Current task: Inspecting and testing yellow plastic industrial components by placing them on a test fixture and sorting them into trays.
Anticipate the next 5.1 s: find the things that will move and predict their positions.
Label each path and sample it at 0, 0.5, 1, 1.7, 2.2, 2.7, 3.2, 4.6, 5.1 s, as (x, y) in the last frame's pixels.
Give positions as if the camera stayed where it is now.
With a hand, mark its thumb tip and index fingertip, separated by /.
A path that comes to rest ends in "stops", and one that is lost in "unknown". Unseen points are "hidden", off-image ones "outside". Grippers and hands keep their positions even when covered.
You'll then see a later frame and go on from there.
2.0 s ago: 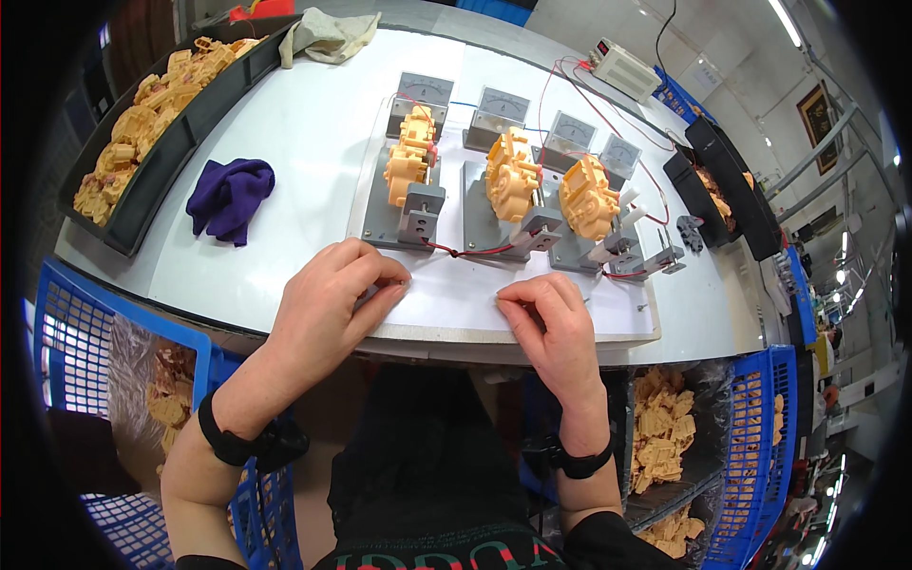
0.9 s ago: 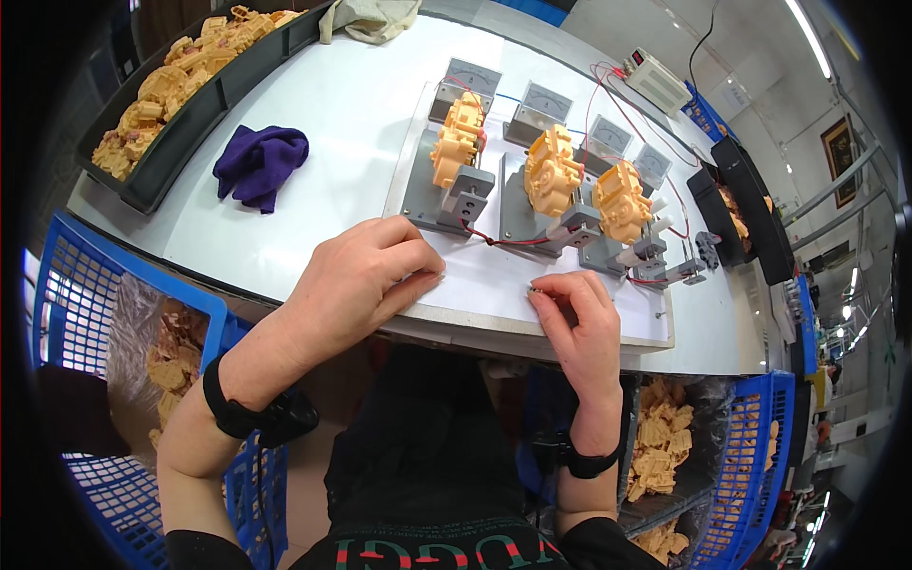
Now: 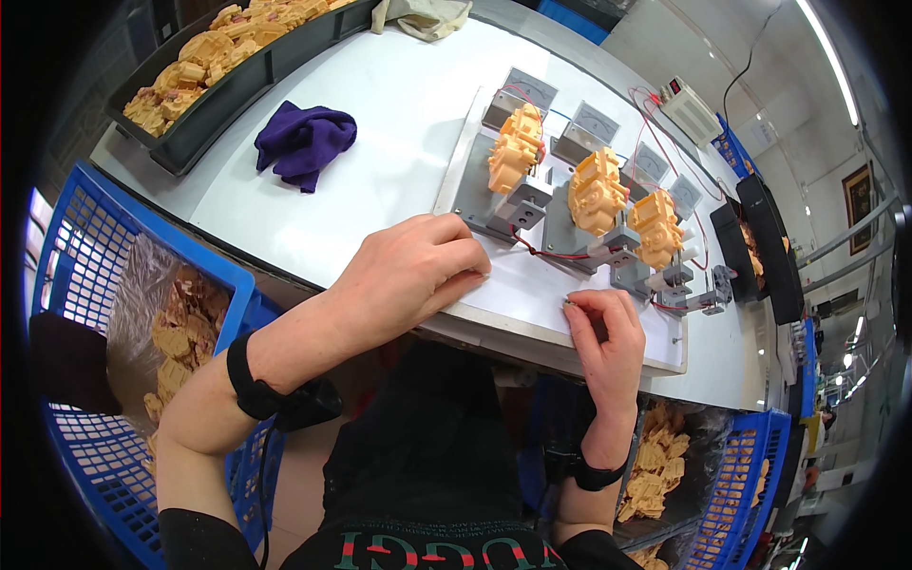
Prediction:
left hand: (474, 280)/(474, 269) (487, 275)/(483, 267) (482, 275)/(477, 268) (467, 272)/(468, 264) (461, 268)/(462, 262) (461, 269)/(460, 264) (454, 272)/(455, 265) (462, 280)/(463, 273) (466, 278)/(465, 268)
right hand: (570, 309)/(576, 300) (584, 308)/(587, 301) (583, 306)/(584, 300) (658, 324)/(660, 318) (636, 327)/(637, 320) (584, 320)/(585, 314) (569, 313)/(576, 318) (560, 305)/(568, 315) (555, 305)/(565, 317)

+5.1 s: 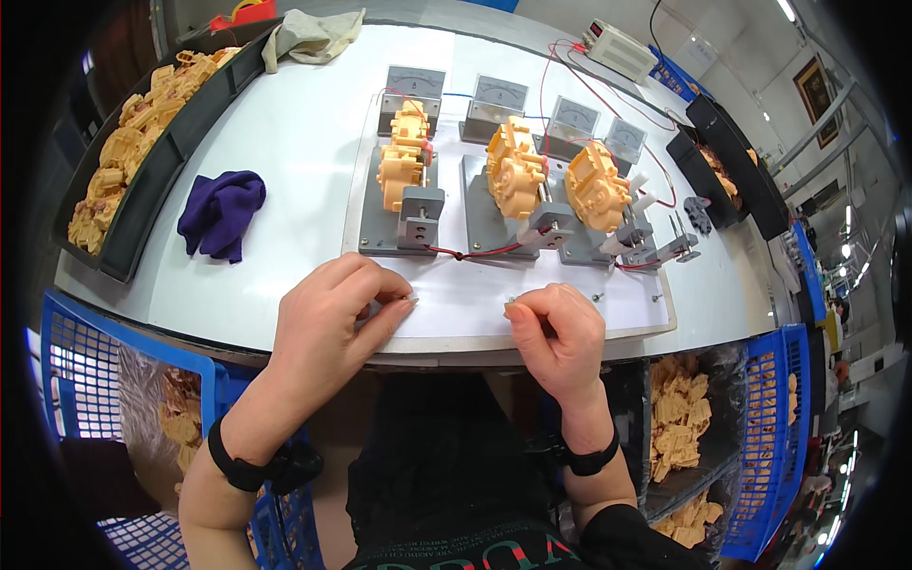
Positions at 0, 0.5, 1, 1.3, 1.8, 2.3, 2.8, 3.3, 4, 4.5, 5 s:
yellow plastic gearbox component: (405, 155) (405, 155) (405, 155) (405, 155) (580, 204) (663, 239) hidden hidden hidden hidden hidden
left hand: (400, 305)/(395, 296) (405, 304)/(399, 295) (403, 296)/(395, 290) (396, 284)/(394, 272) (462, 161)/(432, 122) (643, 337)/(647, 249) (378, 273)/(383, 237) (378, 289)/(380, 269) (375, 301)/(381, 287) (374, 301)/(381, 287) (378, 302)/(388, 288)
right hand: (502, 306)/(517, 314) (508, 305)/(518, 313) (466, 309)/(479, 275) (416, 272)/(446, 202) (428, 282)/(438, 227) (622, 260)/(606, 245) (691, 459)/(693, 466) (618, 333)/(619, 317) (515, 304)/(522, 294) stops

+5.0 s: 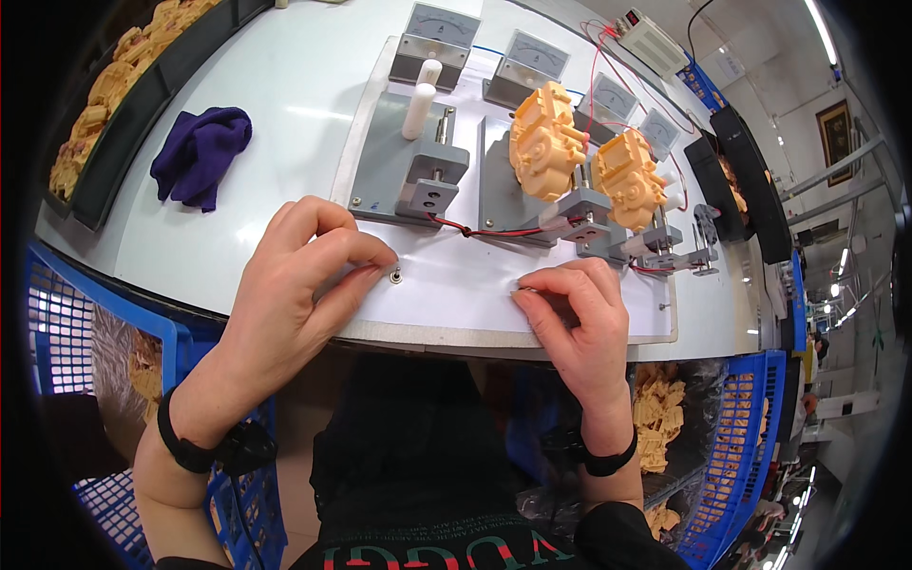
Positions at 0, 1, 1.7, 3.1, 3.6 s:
yellow plastic gearbox component: (547, 141) (547, 141) (547, 141) (652, 346) hidden
left hand: (364, 275)/(378, 260) (362, 274)/(374, 261) (430, 179)/(477, 104) (558, 403)/(661, 321) (344, 298)/(372, 278)
right hand: (517, 299)/(531, 286) (517, 297)/(531, 292) (546, 265)/(595, 222) (650, 377)/(664, 336) (772, 400)/(768, 391)

